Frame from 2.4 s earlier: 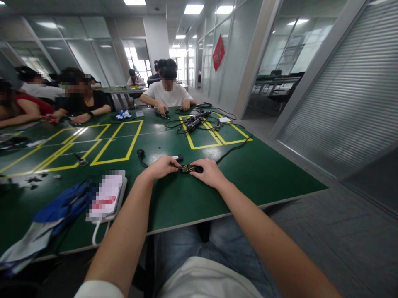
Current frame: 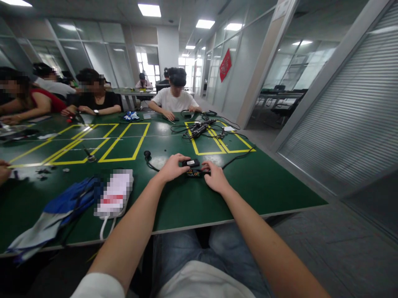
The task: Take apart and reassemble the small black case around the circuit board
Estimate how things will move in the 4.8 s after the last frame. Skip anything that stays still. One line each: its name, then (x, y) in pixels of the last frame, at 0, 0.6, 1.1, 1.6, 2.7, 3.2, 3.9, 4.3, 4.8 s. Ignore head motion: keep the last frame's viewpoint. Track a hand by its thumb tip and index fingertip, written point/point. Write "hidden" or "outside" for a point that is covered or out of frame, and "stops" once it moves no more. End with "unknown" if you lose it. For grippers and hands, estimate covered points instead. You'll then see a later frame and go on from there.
black case cover with white label: (190, 163) (194, 170) (194, 170) (193, 171) (180, 162) (183, 162) (185, 163) stops
left hand: (187, 168)/(190, 160) (190, 176)/(194, 168) (190, 177)/(194, 168) (191, 176)/(195, 169) (179, 165)/(178, 161) (184, 164)/(184, 161) (184, 167)/(186, 170) (187, 169)/(187, 169) (192, 166)/(189, 167)
right hand: (206, 176)/(199, 166) (200, 171)/(196, 169) (197, 172)/(197, 169) (196, 177)/(197, 170) unknown

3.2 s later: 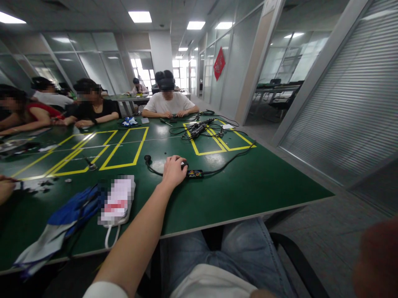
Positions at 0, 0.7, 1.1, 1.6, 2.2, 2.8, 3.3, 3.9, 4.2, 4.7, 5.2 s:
left hand: (185, 166)/(186, 163) (186, 169)/(188, 172) (189, 170)/(189, 170) (193, 167)/(191, 169) (193, 168)/(192, 169) (192, 171)/(191, 173) (186, 174)/(187, 173) (183, 175)/(186, 175) (183, 174)/(187, 175) (185, 172)/(183, 175) (181, 172)/(182, 174)

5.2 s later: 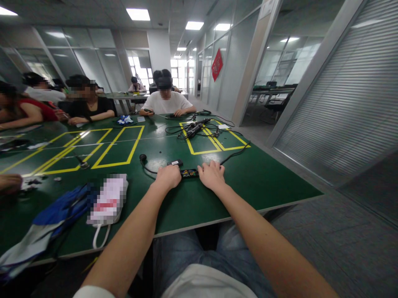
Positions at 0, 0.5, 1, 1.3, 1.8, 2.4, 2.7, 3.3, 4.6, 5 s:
left hand: (176, 171)/(176, 173) (178, 168)/(177, 170) (181, 167)/(178, 172) (180, 168)/(176, 174) (180, 171)/(177, 175) (181, 169)/(178, 175) (181, 170)/(178, 174) (186, 168)/(182, 170) (188, 171)/(184, 169) (187, 171)/(182, 174)
right hand: (198, 167)/(201, 169) (198, 166)/(201, 169) (199, 166)/(202, 169) (198, 165)/(202, 170) (197, 165)/(201, 170) (196, 165)/(201, 169) (199, 166)/(201, 170) (195, 177)/(193, 166) (190, 180)/(190, 162) (189, 180)/(190, 165)

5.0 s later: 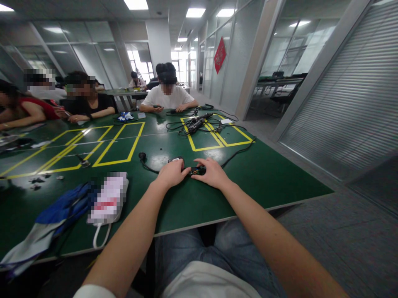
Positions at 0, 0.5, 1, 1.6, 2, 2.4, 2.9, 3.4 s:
left hand: (189, 168)/(183, 171) (183, 169)/(185, 171) (185, 170)/(185, 173) (184, 170)/(185, 173) (174, 163)/(174, 155) (175, 163)/(173, 157) (188, 166)/(183, 174) (188, 162)/(184, 170)
right hand: (191, 177)/(191, 162) (201, 169)/(200, 170) (201, 170)/(202, 171) (193, 176)/(195, 167) stops

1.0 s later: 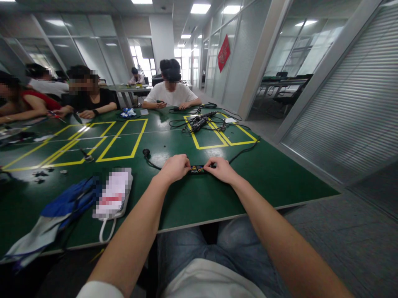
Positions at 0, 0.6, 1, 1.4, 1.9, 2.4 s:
left hand: (189, 168)/(189, 171) (188, 168)/(189, 170) (177, 160)/(177, 153) (179, 160)/(176, 155) (191, 163)/(186, 171) (192, 159)/(187, 168)
right hand: (204, 168)/(205, 169) (196, 173)/(198, 165) stops

